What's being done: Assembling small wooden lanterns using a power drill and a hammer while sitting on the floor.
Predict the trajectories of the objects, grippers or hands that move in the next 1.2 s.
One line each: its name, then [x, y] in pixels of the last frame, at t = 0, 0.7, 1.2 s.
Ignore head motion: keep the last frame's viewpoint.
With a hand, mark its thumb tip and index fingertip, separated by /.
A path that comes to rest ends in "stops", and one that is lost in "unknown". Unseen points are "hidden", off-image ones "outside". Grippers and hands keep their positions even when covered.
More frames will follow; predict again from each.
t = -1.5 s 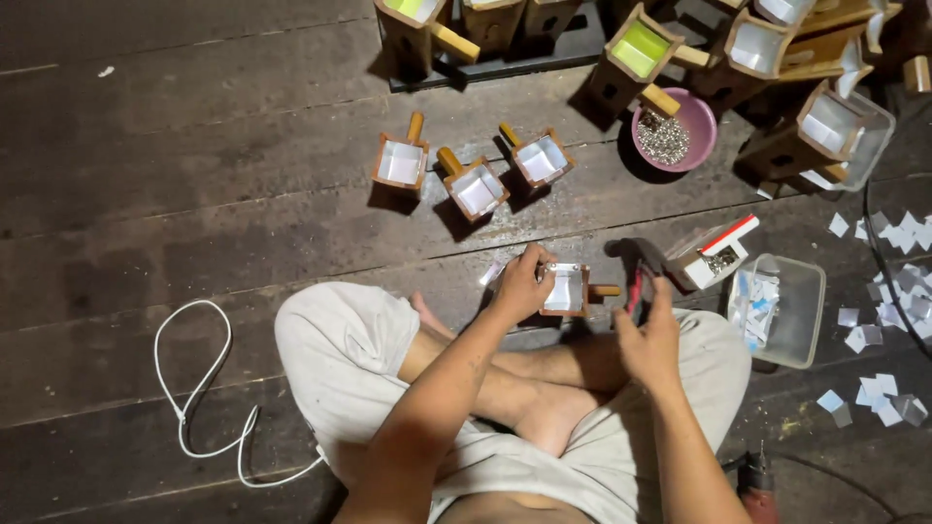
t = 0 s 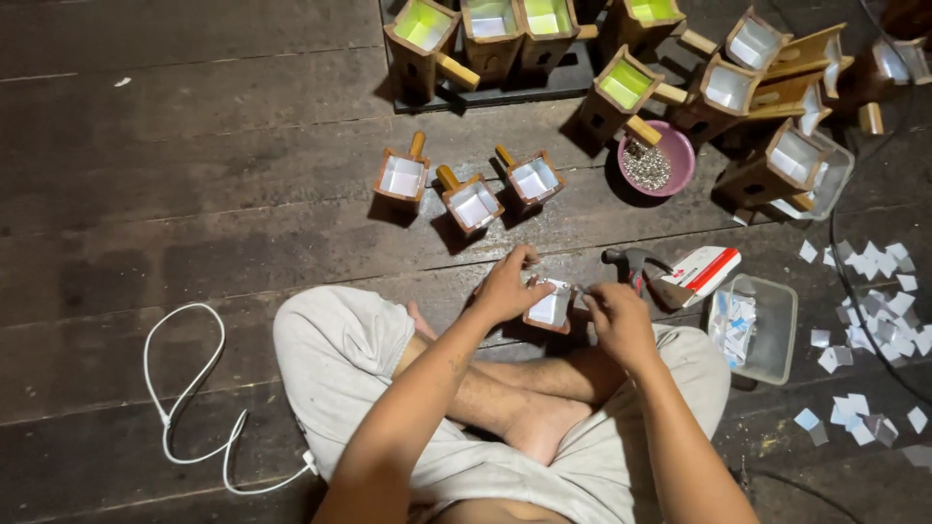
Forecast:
left hand: [550, 291]/[534, 263] [542, 282]/[546, 269] [535, 275]/[542, 255]
right hand: [587, 299]/[588, 293] [564, 297]/[561, 287] [571, 281]/[571, 278]

